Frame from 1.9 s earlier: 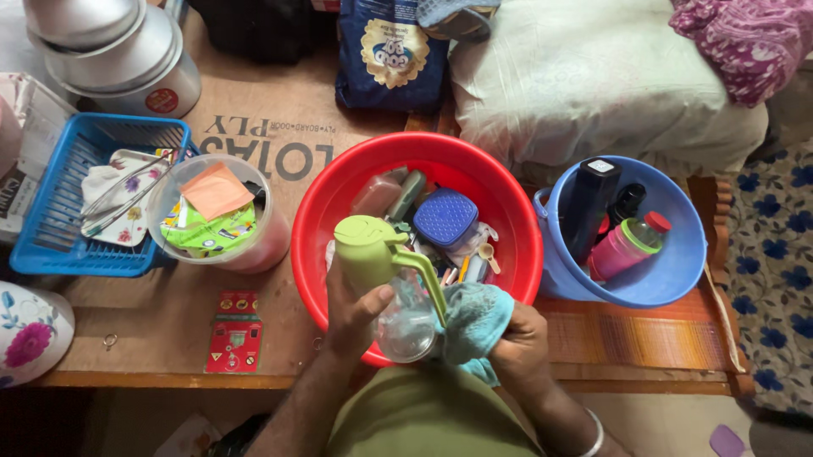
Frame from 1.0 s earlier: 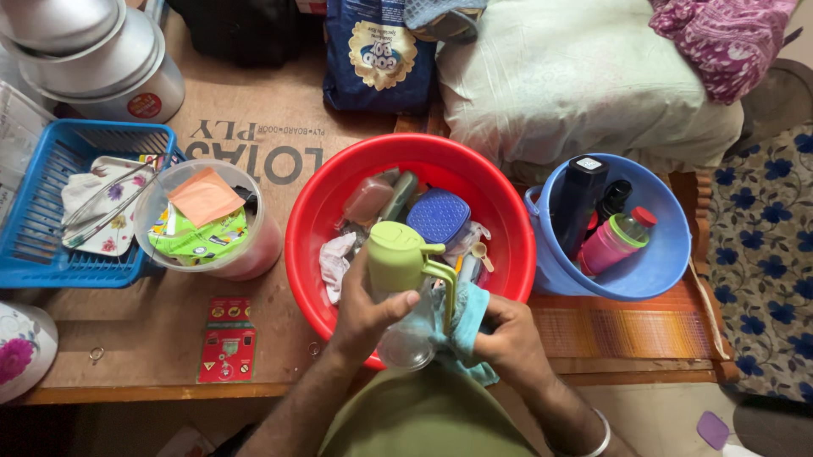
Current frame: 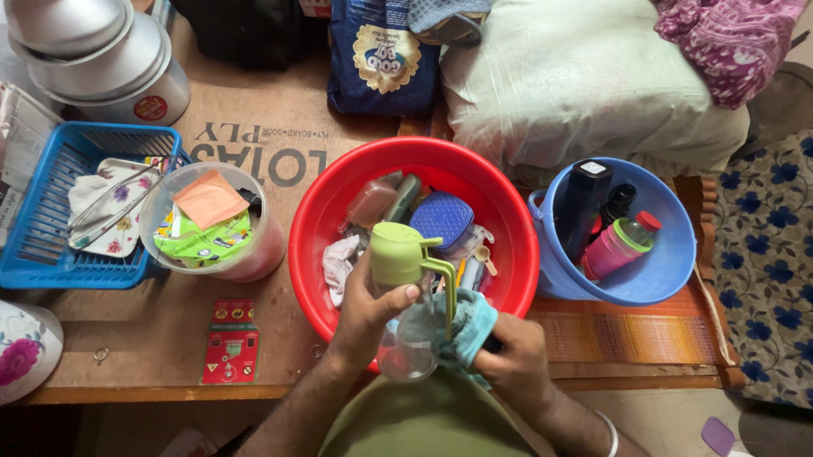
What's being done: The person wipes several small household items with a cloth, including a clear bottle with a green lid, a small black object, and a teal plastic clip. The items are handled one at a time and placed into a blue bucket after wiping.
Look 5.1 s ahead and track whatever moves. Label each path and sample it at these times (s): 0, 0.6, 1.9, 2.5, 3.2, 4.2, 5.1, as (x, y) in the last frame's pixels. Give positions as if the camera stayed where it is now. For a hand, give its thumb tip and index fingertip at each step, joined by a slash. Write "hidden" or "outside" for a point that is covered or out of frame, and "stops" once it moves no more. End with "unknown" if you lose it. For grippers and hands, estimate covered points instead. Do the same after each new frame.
clear bottle with green lid and handle: (404, 297) (394, 293) (394, 283) (398, 280) (400, 277) (391, 270) (389, 269)
teal cloth: (465, 328) (481, 332) (449, 339) (444, 330) (438, 330) (453, 324) (438, 326)
left hand: (415, 291)/(415, 251) (388, 302)/(393, 248) (388, 268)/(385, 234) (408, 273)/(386, 246) (417, 280)/(392, 248) (369, 255)/(390, 235) (365, 255)/(377, 238)
right hand: (459, 344)/(461, 326) (481, 335)/(479, 313) (425, 356)/(424, 331) (414, 356)/(418, 326) (410, 354)/(421, 295) (432, 336)/(447, 295) (412, 338)/(421, 292)

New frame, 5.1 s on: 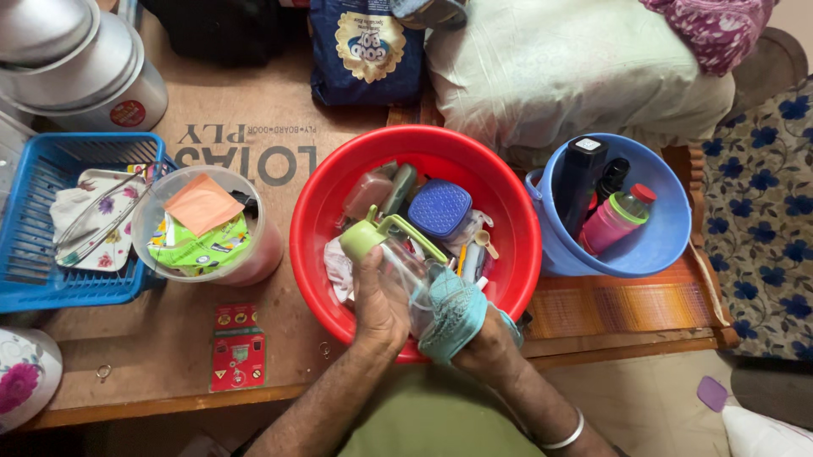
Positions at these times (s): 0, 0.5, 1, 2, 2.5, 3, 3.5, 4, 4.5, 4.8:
clear bottle with green lid and handle: (399, 264) (406, 270) (391, 286) (521, 311) (654, 199) (579, 221) (548, 213) (558, 223) stops
teal cloth: (455, 317) (456, 322) (454, 314) (478, 322) (458, 332) (465, 335) (464, 327) (444, 326) (418, 330) (418, 324)
left hand: (374, 251)/(383, 233) (407, 279)/(382, 226) (382, 297)/(388, 241) (478, 326)/(477, 286) (437, 347)/(424, 341) (444, 344)/(433, 341) (449, 336)/(437, 333) (437, 344)/(430, 339) (365, 332)/(369, 317) (320, 286)/(322, 282)
right hand: (429, 332)/(436, 285) (455, 309)/(430, 284) (461, 304)/(454, 295) (525, 330)/(524, 278) (648, 211)/(673, 180) (578, 239)/(583, 210) (543, 224)/(554, 197) (531, 250)/(533, 235) (427, 329)/(420, 316) (455, 276)/(443, 284)

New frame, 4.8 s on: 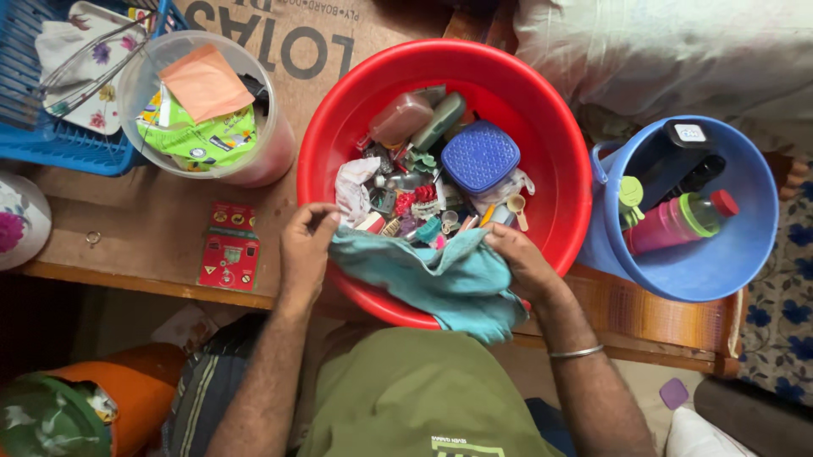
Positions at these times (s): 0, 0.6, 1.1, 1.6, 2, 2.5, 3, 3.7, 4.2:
teal cloth: (434, 279) (441, 277) (503, 293) (504, 293) (490, 291) (473, 269) (513, 264) (477, 305) (494, 292)
small clear bottle with white cap: (403, 183) (403, 183) (403, 183) (403, 183) (395, 183) (430, 250) (442, 249) (478, 272) (491, 266)
left hand: (336, 215)/(339, 210) (370, 246)/(370, 253) (422, 309)/(423, 297) (377, 191)/(378, 186) (383, 190)/(378, 180) (446, 226)/(438, 217) (410, 207)/(420, 199) (484, 253)/(495, 229) (505, 236)/(512, 252)
right hand: (488, 236)/(471, 241) (503, 276)/(480, 262) (531, 272)/(517, 263) (515, 281)/(505, 266) (502, 287)/(495, 268) (448, 269)/(434, 239) (509, 277)/(499, 229) (489, 277)/(461, 253) (502, 271)/(481, 248)

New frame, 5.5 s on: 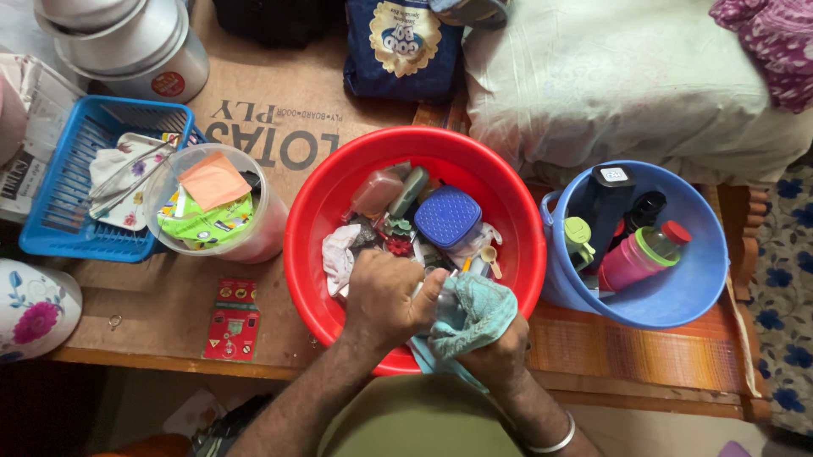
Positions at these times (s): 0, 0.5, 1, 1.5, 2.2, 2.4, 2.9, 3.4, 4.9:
teal cloth: (465, 320) (442, 352) (474, 323) (514, 302) (492, 339) (504, 338) (549, 339) (482, 337) (504, 322)
small clear bottle with white cap: (434, 302) (444, 294) (452, 288) (451, 305) (471, 402) (469, 405) (433, 336) (463, 297) (483, 303)
left hand: (444, 275)/(413, 294) (444, 295)/(417, 307) (454, 306)/(452, 268) (447, 314)/(458, 300) (464, 427)/(477, 381) (461, 428)/(481, 373) (439, 345)/(447, 318) (451, 303)/(467, 298) (456, 287)/(475, 292)
right hand: (432, 323)/(460, 284) (443, 332)/(427, 321) (445, 320)/(461, 261) (492, 313)/(513, 259) (493, 344)/(516, 322) (501, 332)/(511, 315) (550, 305)/(553, 292) (467, 304)/(478, 279) (513, 285)/(496, 287)

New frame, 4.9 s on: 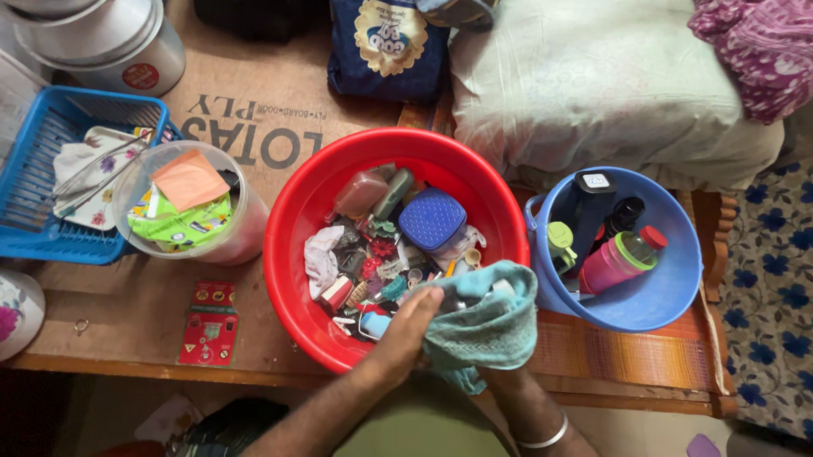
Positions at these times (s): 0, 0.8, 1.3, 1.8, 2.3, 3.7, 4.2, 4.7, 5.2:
teal cloth: (480, 324) (493, 306) (446, 304) (426, 303) (418, 320) (414, 318) (413, 318) (417, 303) (427, 316)
small clear bottle with white cap: (460, 305) (450, 305) (409, 259) (394, 263) (387, 285) (387, 292) (397, 307) (391, 316) (386, 324)
left hand: (434, 289)/(452, 294) (464, 333)/(449, 280) (403, 287)/(386, 254) (397, 287)/(385, 246) (366, 239)/(369, 244) (326, 239)/(358, 264) (312, 310)/(354, 306) (311, 290)/(358, 290) (410, 266)/(401, 275)
right hand: (489, 288)/(472, 289) (469, 287)/(474, 259) (417, 304)/(421, 297) (405, 304)/(419, 261) (378, 305)/(379, 286) (387, 319)/(391, 277) (420, 299)/(404, 278) (400, 297)/(397, 272) (415, 298)/(411, 294)

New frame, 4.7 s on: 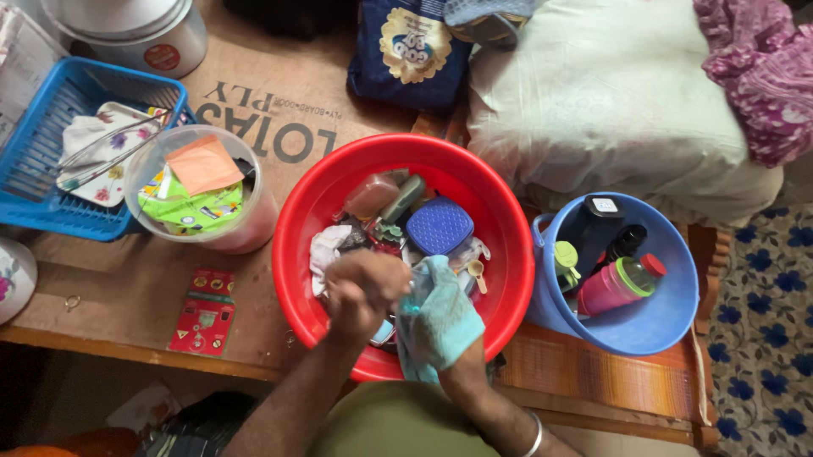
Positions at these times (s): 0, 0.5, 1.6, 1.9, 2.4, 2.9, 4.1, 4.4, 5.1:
teal cloth: (434, 317) (436, 329) (434, 316) (427, 319) (490, 349) (473, 364) (482, 352) (489, 350) (473, 339)
small clear bottle with white cap: (400, 326) (392, 333) (601, 314) (593, 329) stops
teal plastic clip: (398, 302) (398, 302) (398, 302) (398, 302) (398, 302) (398, 302) (403, 310) (430, 315) hidden
left hand: (339, 297)/(379, 300) (430, 279)/(418, 286) (648, 306)/(650, 296) (656, 314)/(660, 295) (391, 274)/(389, 266) (382, 338)/(378, 320) (403, 324)/(405, 286) (427, 332)/(430, 283) (441, 347)/(446, 297)
right hand: (418, 309)/(416, 284) (426, 310)/(421, 305) (429, 363)/(428, 343) (429, 363)/(427, 337) (506, 342)/(521, 318) (464, 363)/(467, 331) (498, 343)/(502, 316) (465, 351)/(456, 325) (438, 330)/(445, 297)

